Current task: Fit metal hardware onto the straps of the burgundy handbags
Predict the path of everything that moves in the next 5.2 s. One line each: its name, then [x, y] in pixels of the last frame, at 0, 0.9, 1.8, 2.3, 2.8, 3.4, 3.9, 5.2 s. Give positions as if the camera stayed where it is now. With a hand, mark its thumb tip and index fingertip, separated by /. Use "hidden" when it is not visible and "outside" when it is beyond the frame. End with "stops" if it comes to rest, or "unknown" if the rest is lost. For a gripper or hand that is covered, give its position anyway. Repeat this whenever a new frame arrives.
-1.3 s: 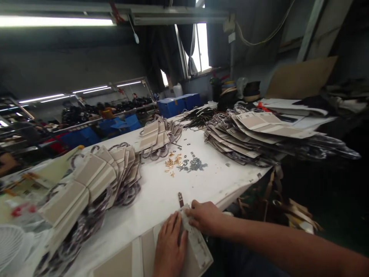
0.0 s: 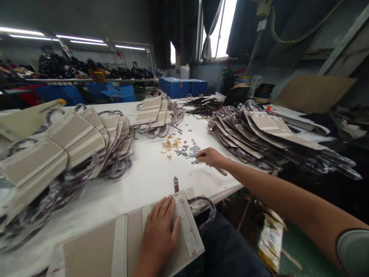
burgundy handbag panel with beige backing and handles: [131, 246] [128, 257] [132, 249] [132, 248] [131, 255] [130, 259] [135, 257] [136, 258]
small hand tool with pale handle: [220, 169] hidden hidden hidden hidden hidden hidden [180, 189]
small silver metal backing plate: [197, 158] [182, 217] [185, 219] stops
small silver metal backing plate: hidden hidden hidden [202, 162] [175, 199] [176, 199] stops
left hand: [175, 216]/[175, 198] [176, 217]/[175, 200] [175, 216]/[175, 199] [175, 216]/[175, 199] [175, 218]/[173, 198] [171, 209]/[171, 197] [175, 199]/[167, 204] [175, 198]/[169, 202]
right hand: [199, 159]/[197, 159] [185, 217]/[181, 217] [193, 179]/[191, 178] [204, 164]/[203, 164] [178, 200]/[174, 202] [179, 200]/[178, 198] [179, 197]/[179, 197] [182, 170]/[188, 183]

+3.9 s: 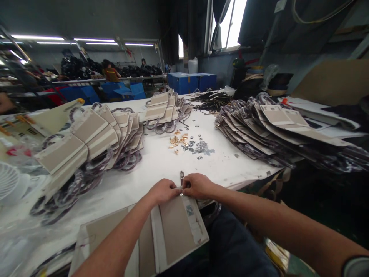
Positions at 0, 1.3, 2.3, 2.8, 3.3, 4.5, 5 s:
burgundy handbag panel with beige backing and handles: [145, 239] [147, 240] [144, 246] [144, 247] [145, 249] [148, 244] [147, 240]
small hand tool with pale handle: hidden [185, 182] [180, 180] [172, 183] [180, 185] [203, 194] [200, 199]
right hand: [185, 190]/[185, 189] [187, 164]/[193, 176] [172, 169]/[182, 185] [161, 187]/[171, 192] [170, 174]/[180, 188] [194, 179]/[200, 193] [200, 175]/[205, 186]

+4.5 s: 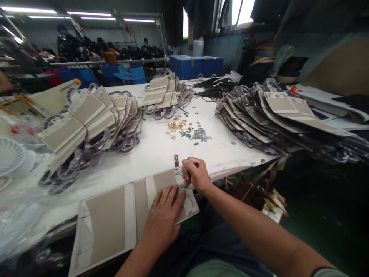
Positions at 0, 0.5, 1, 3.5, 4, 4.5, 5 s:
burgundy handbag panel with beige backing and handles: [140, 214] [139, 211] [140, 213] [203, 242] [226, 244] [198, 250] [199, 243]
small hand tool with pale handle: [191, 174] [188, 179] [169, 178] [284, 214] hidden hidden hidden
right hand: [183, 160]/[189, 173] [190, 156]/[194, 167] [155, 180]/[167, 186] [266, 150]/[246, 179] [280, 155]/[237, 164] [204, 194]/[199, 202] [209, 193]/[211, 195]

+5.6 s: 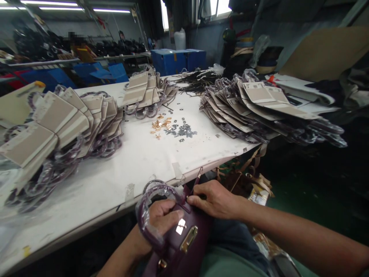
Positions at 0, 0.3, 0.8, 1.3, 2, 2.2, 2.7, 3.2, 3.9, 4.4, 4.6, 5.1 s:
burgundy handbag panel with beige backing and handles: [183, 242] [185, 245] [189, 247] [186, 249] [170, 252] [170, 250] [174, 256] [186, 242] [188, 238] [159, 243] [153, 248] [164, 216]
left hand: [185, 212]/[187, 218] [186, 211]/[186, 217] [192, 218]/[197, 216] [189, 215]/[193, 209] [169, 212]/[180, 207] [173, 210]/[181, 209] [178, 218]/[185, 217] [187, 215]/[192, 208] [186, 211]/[189, 208] [157, 206]/[166, 204] [146, 202]/[157, 200] [130, 198]/[134, 180]
right hand: [189, 201]/[200, 206] [190, 201]/[199, 208] [194, 206]/[207, 210] [192, 202]/[206, 216] [184, 203]/[193, 212] [183, 207]/[190, 206] [185, 207]/[190, 214] [192, 198]/[188, 199] [189, 197]/[187, 200] [176, 181]/[180, 189] [167, 186]/[178, 197] [185, 167]/[189, 180]

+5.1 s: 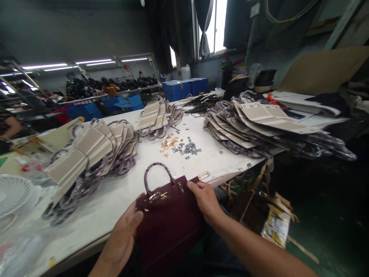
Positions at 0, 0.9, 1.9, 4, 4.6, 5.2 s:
burgundy handbag panel with beige backing and handles: [171, 227] [154, 238] hidden [195, 208] [192, 209] [191, 208]
left hand: [144, 207]/[147, 194] [111, 227]/[119, 210] unknown
right hand: [188, 182]/[193, 194] [184, 193]/[189, 196] outside [174, 187]/[174, 184] [175, 190]/[175, 188] [180, 166]/[181, 168]

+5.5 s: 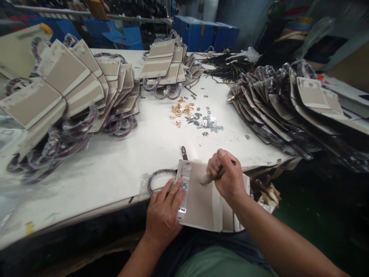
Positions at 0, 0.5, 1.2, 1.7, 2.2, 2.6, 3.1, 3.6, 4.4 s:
burgundy handbag panel with beige backing and handles: [211, 199] [203, 201] [203, 201] [205, 203] [204, 203] [205, 204] [208, 206] [216, 206] [215, 204]
small hand tool with pale handle: [212, 176] [191, 179] [189, 179] [175, 169] [169, 166] [188, 173] [193, 178] [201, 170] hidden
left hand: [184, 204]/[186, 191] [183, 203]/[185, 191] [183, 204]/[185, 192] [184, 206]/[185, 191] [184, 206]/[185, 193] [183, 207]/[184, 192] [183, 207]/[183, 190] [180, 209]/[189, 193] [185, 185]/[185, 166]
right hand: [219, 150]/[222, 167] [206, 156]/[207, 174] [205, 156]/[207, 173] [158, 168]/[174, 179] [151, 170]/[168, 178] [179, 163]/[191, 181] [181, 171]/[190, 188] [197, 170]/[195, 169] [196, 169]/[196, 172]

